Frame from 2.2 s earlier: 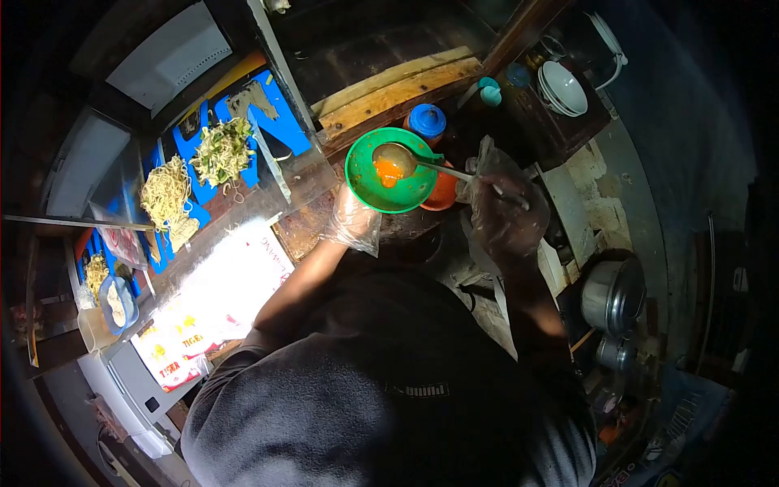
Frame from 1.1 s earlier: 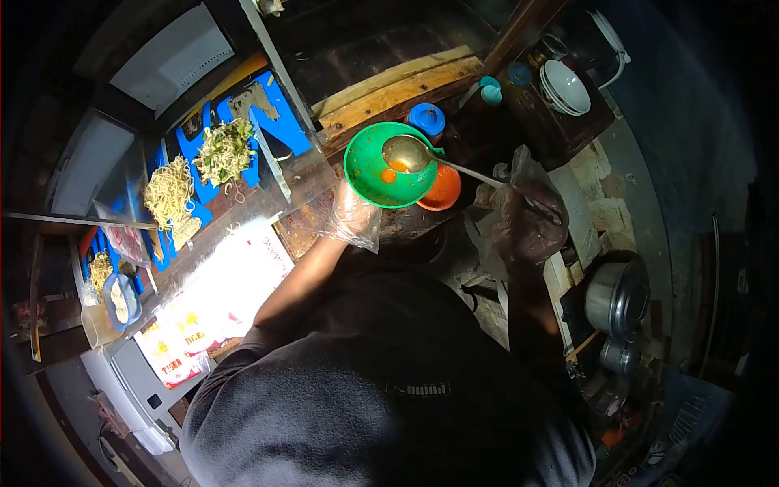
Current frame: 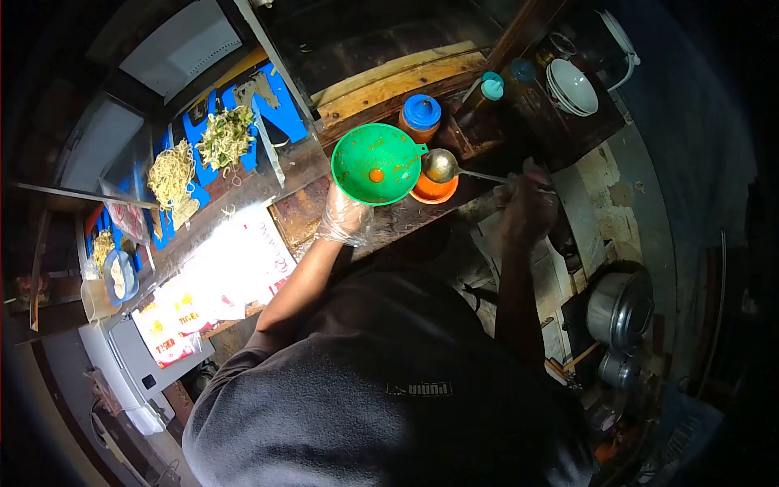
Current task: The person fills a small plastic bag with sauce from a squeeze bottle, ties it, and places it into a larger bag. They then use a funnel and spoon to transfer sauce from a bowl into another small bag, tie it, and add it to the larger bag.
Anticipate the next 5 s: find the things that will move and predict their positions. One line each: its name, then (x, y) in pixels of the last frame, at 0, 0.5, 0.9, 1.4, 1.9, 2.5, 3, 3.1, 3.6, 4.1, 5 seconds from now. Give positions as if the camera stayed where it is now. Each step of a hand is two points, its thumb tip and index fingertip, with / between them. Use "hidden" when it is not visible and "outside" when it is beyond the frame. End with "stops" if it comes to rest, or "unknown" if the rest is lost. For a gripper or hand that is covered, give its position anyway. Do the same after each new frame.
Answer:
green plastic funnel: (376, 164) (375, 182) (368, 195) (318, 221) (261, 213) (270, 201) (291, 197) (301, 193) (332, 187) (338, 193) (313, 188)
metal ladle: (480, 175) (461, 184) stops
left hand: (381, 183)/(369, 157) (380, 198)/(369, 175) (372, 204)/(360, 181) (349, 217)/(345, 195) (337, 215)/(330, 191) (336, 209)/(331, 192) (342, 212)/(338, 197) (343, 213)/(340, 197) (349, 219)/(343, 203) (331, 227)/(324, 212) (326, 224)/(324, 203)
right hand: (521, 173)/(523, 168) (492, 176)/(492, 173) (483, 198)/(474, 210) (382, 183)/(383, 191) (358, 171)/(358, 175) (373, 164)/(371, 173) (394, 165)/(391, 175) (399, 166)/(396, 174) (411, 172)/(400, 166) (400, 186)/(398, 190) (332, 214)/(338, 221)

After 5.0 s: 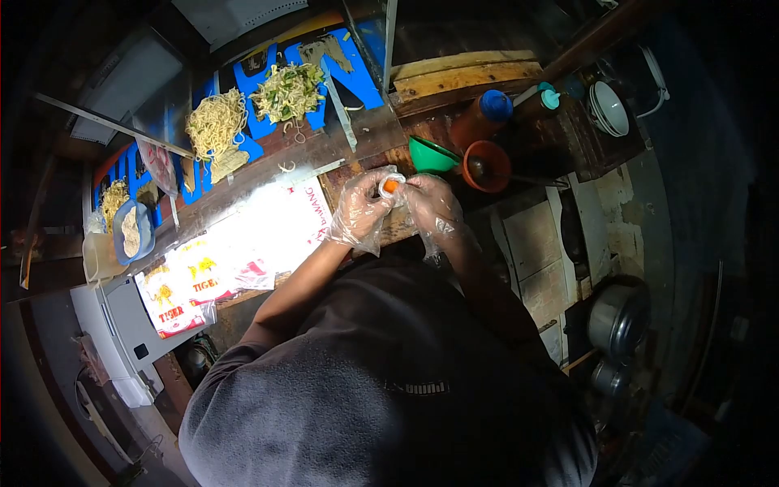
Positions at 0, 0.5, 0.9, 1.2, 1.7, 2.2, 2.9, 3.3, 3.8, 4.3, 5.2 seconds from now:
small clear plastic sauce bag: (391, 186) (391, 176) (395, 171) (398, 171) (397, 190) (402, 195) (407, 193) (407, 199) (407, 186) (416, 176) (405, 186)
left hand: (393, 196)/(392, 175) (387, 188)/(377, 176) (391, 187)/(384, 178) (387, 184)/(382, 179) (396, 191)/(398, 184) (390, 192)/(391, 184) (396, 199)/(397, 191) (409, 202)/(410, 196) (403, 190)/(403, 191) (409, 186)/(409, 184) (394, 190)/(396, 189)
right hand: (402, 187)/(403, 195) (407, 179)/(399, 188) (411, 175)/(401, 182) (416, 179)/(421, 178) (405, 193)/(392, 173) (417, 187)/(415, 156) (415, 197)/(412, 172) (409, 201)/(407, 178) (429, 171)/(425, 149) (418, 184)/(417, 158) (431, 189)/(421, 181)

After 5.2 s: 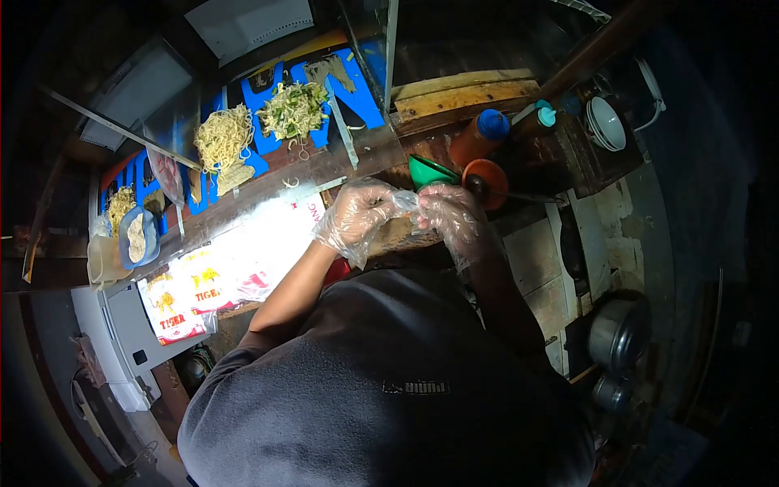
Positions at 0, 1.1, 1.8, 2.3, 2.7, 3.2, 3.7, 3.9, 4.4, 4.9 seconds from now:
small clear plastic sauce bag: (404, 203) (406, 205) (408, 210) (405, 213) (405, 207) (410, 200) (411, 200) (407, 208) (414, 209) (428, 217)
left hand: (393, 207)/(396, 206) (401, 207)/(396, 210) (403, 205)/(403, 206) (399, 207)/(400, 210) (392, 206)/(395, 208) (401, 203)/(403, 201) (402, 201)/(403, 197) (401, 205)/(403, 202) (401, 208)/(400, 204) (419, 215)/(415, 212)
right hand: (428, 206)/(419, 199) (438, 191)/(432, 185) (423, 195)/(423, 190) (413, 205)/(408, 197) (451, 178)/(446, 166) (425, 194)/(423, 187) (443, 199)/(432, 189) (428, 203)/(418, 202) (433, 211)/(432, 210) (438, 210)/(441, 175)

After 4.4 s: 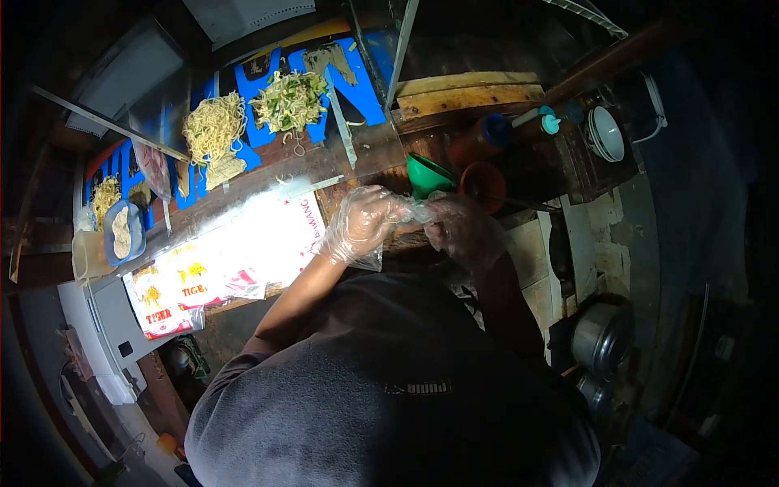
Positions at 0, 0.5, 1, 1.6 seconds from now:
small clear plastic sauce bag: (414, 214) (428, 224) (444, 226) (441, 229)
left hand: (400, 212)/(399, 208) (419, 221)/(414, 217) (431, 234)/(424, 235) (418, 237)/(414, 238)
right hand: (434, 218)/(433, 217) (439, 218)/(445, 182) (474, 216)/(477, 206) (463, 230)/(463, 200)

